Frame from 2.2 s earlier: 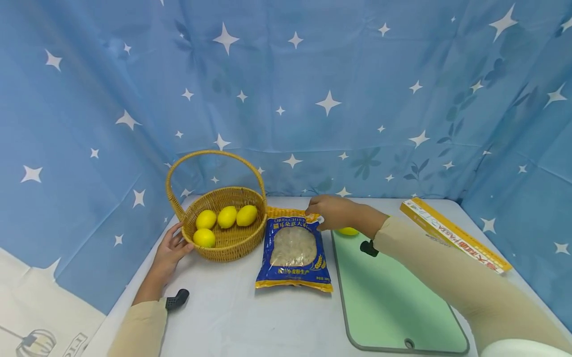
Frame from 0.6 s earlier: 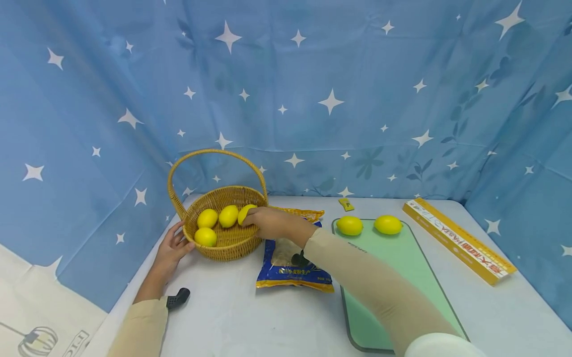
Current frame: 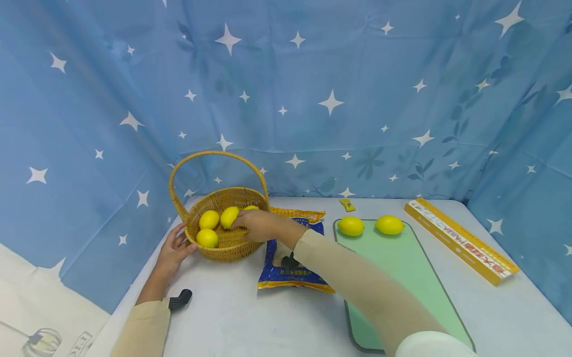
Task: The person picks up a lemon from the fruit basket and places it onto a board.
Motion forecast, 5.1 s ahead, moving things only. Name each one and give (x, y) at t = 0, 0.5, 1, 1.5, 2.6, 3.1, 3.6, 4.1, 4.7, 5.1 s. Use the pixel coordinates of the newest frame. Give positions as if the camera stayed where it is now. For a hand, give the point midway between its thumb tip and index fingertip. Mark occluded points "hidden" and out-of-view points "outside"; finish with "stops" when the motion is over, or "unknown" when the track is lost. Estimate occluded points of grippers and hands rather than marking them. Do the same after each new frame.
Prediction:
right hand: (240, 235) (224, 241) (214, 242) (210, 241) (207, 241) (211, 239) (210, 240) (212, 237) stops

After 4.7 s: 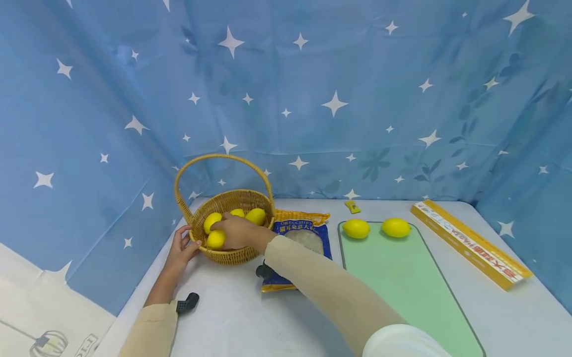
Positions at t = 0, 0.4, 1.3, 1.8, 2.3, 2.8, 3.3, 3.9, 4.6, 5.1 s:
yellow lemon: (215, 239) (219, 240) (235, 233) (262, 229) (284, 227) (312, 227) (336, 233) (351, 249) (362, 260) (362, 261)
right hand: (216, 239) (219, 240) (236, 235) (262, 231) (282, 229) (311, 227) (335, 234) (351, 250) (362, 261) (363, 263)

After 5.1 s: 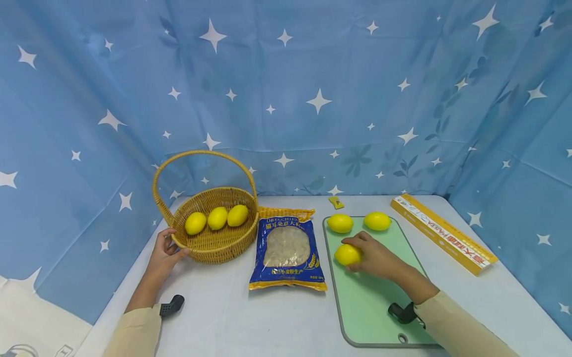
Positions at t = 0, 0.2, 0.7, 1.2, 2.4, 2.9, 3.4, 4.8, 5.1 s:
right hand: (348, 256) (348, 257) (345, 259) (325, 249) (262, 226) (243, 215) (227, 215) (230, 220) (230, 219)

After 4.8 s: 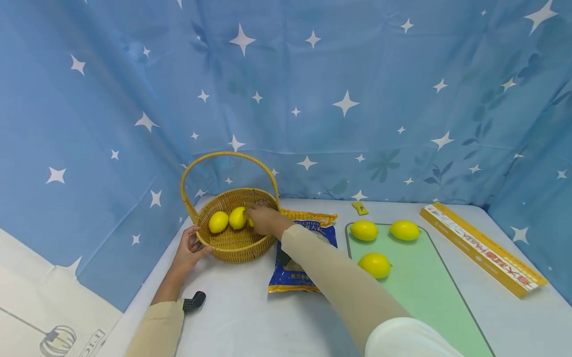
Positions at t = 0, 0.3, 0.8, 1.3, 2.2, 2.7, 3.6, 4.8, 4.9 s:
yellow lemon: (251, 220) (250, 221) (251, 223) (251, 223) (251, 220) (255, 222) (275, 220) (328, 214) (333, 214)
right hand: (252, 221) (252, 219) (253, 218) (253, 217) (254, 217) (257, 220) (279, 220) (331, 215) (335, 215)

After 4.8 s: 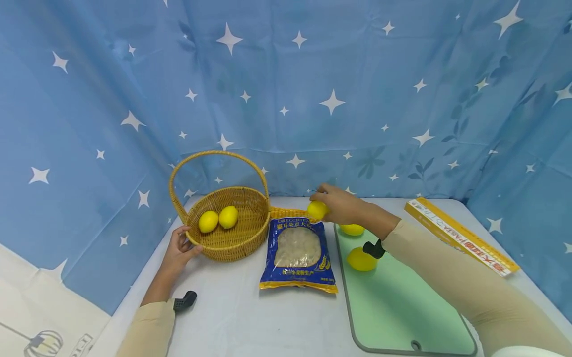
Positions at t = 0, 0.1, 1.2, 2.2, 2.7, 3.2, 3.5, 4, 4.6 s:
yellow lemon: (317, 210) (322, 210) (350, 216) (381, 234) (389, 244) (395, 252) (398, 256) stops
right hand: (320, 211) (324, 211) (353, 217) (385, 236) (393, 246) (398, 254) (401, 257) stops

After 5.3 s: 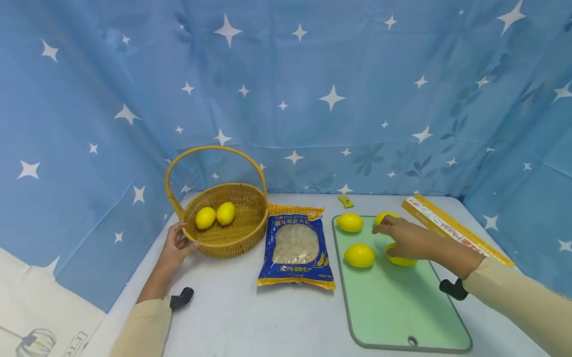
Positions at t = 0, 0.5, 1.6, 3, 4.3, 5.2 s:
right hand: (385, 245) (348, 237) (281, 227) (234, 213) (229, 219) (229, 223)

